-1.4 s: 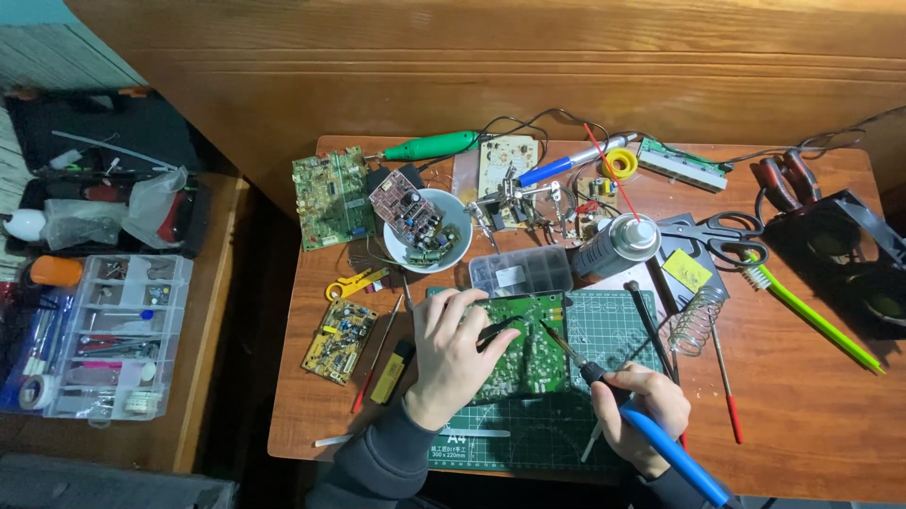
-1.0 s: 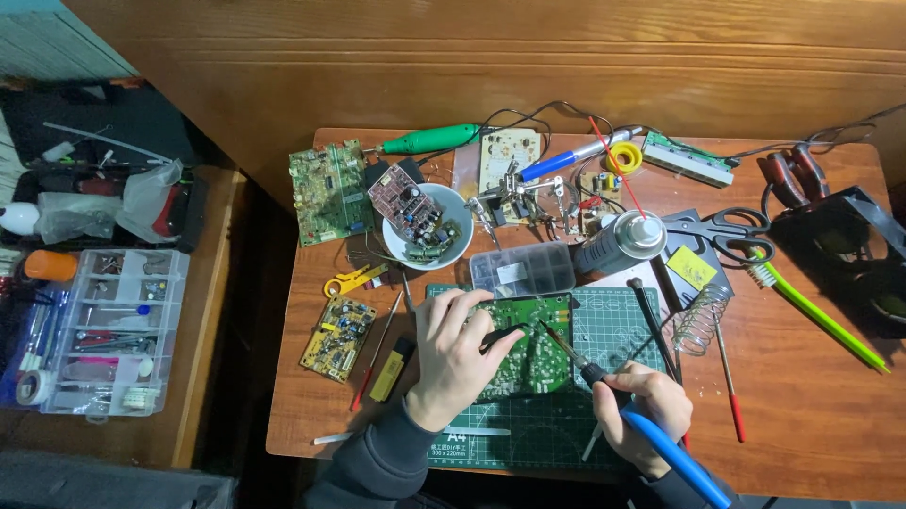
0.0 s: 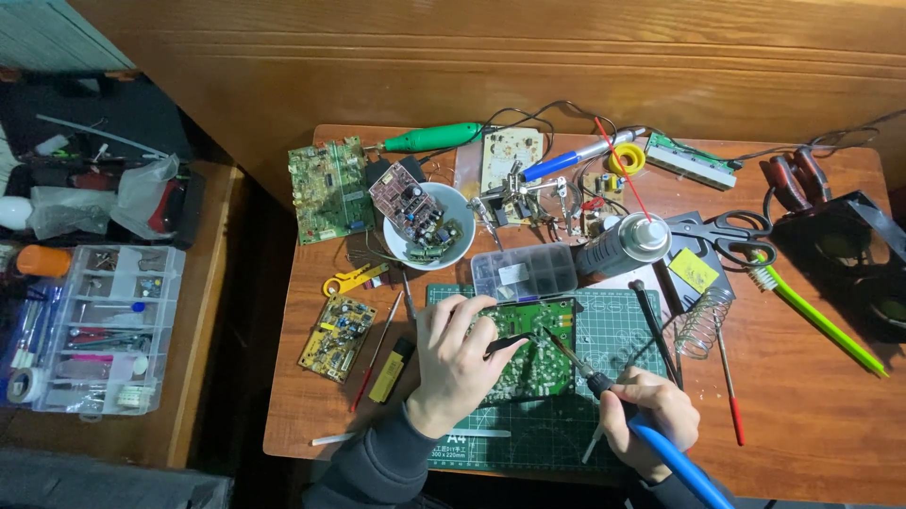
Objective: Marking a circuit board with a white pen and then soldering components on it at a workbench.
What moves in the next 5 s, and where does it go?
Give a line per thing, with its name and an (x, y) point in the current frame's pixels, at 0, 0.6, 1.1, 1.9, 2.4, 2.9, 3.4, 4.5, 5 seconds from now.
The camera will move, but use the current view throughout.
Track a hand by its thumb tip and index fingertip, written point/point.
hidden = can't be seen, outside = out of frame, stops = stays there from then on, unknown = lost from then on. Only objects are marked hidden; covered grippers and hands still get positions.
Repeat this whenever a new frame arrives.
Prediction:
blue-handled soldering iron: (636, 418) (634, 417) (633, 418) (636, 418) (637, 419) (639, 422) (655, 415) (635, 423) (637, 421)
right hand: (605, 391)/(618, 400) (604, 388)/(615, 397) (601, 389)/(613, 398) (606, 387)/(617, 398) (607, 388)/(618, 398) (610, 389)/(623, 400) (634, 388)/(638, 389) (607, 395)/(615, 397) (611, 395)/(618, 396)

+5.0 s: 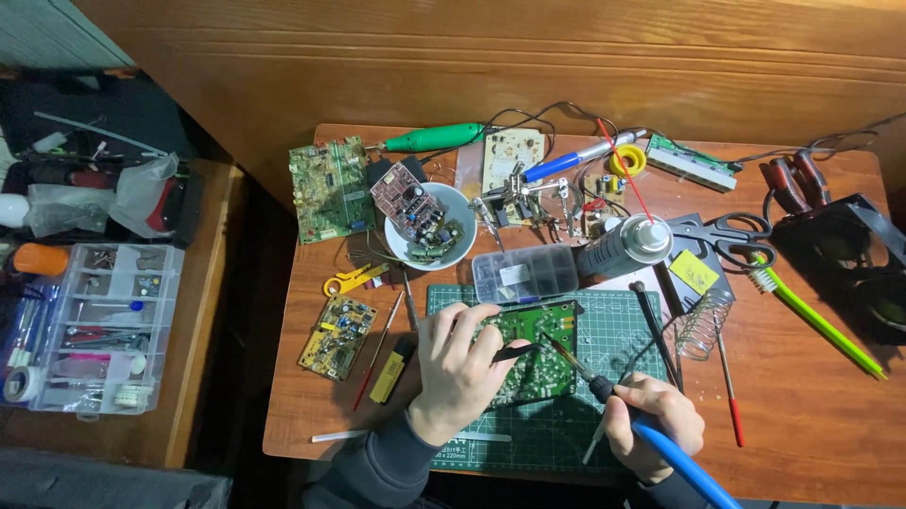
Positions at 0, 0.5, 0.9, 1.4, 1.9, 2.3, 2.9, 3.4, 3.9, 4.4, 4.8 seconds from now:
black tweezers: (510, 352) (508, 350) (507, 349) (508, 349) (508, 349) (508, 348) (508, 347) (499, 332) stops

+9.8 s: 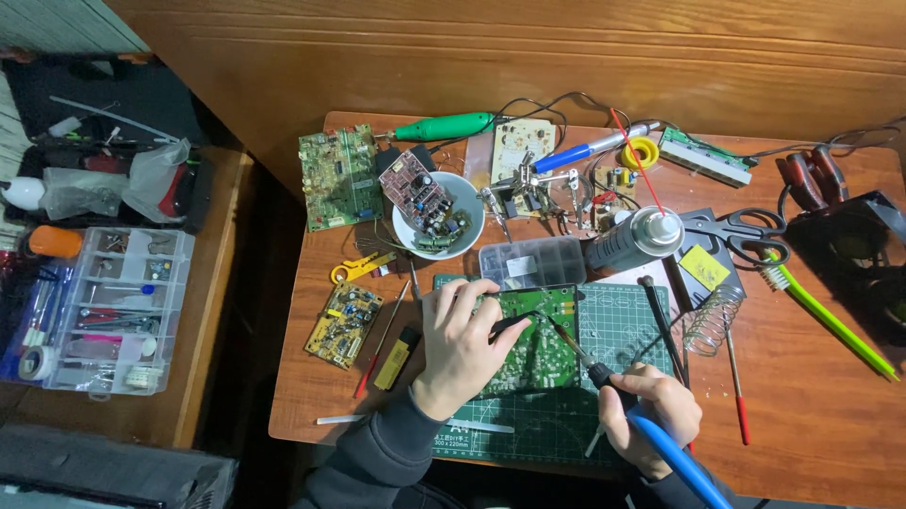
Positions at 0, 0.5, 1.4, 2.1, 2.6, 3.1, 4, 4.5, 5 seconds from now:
right hand: (606, 387)/(616, 387) (605, 387)/(615, 386) (597, 386)/(609, 385) (601, 389)/(611, 390) (595, 388)/(608, 390) (597, 386)/(611, 398) (597, 390)/(609, 399) (604, 391)/(615, 395) (621, 390)/(628, 402)

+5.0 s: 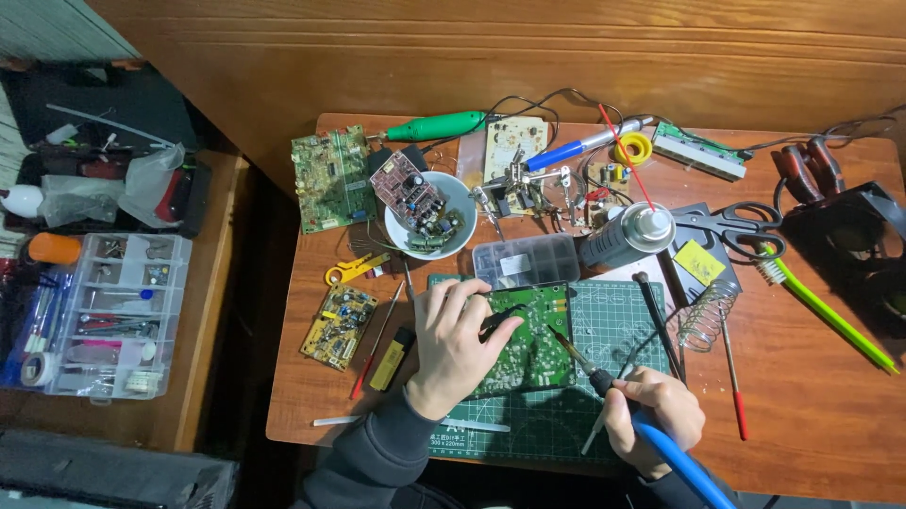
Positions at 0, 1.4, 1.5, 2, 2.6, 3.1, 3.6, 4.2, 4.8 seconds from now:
right hand: (613, 388)/(621, 400) (604, 386)/(611, 396) (609, 388)/(615, 398) (609, 386)/(617, 396) (599, 388)/(606, 395) (602, 386)/(610, 395) (603, 385)/(611, 393) (594, 384)/(601, 390) (593, 386)/(599, 390)

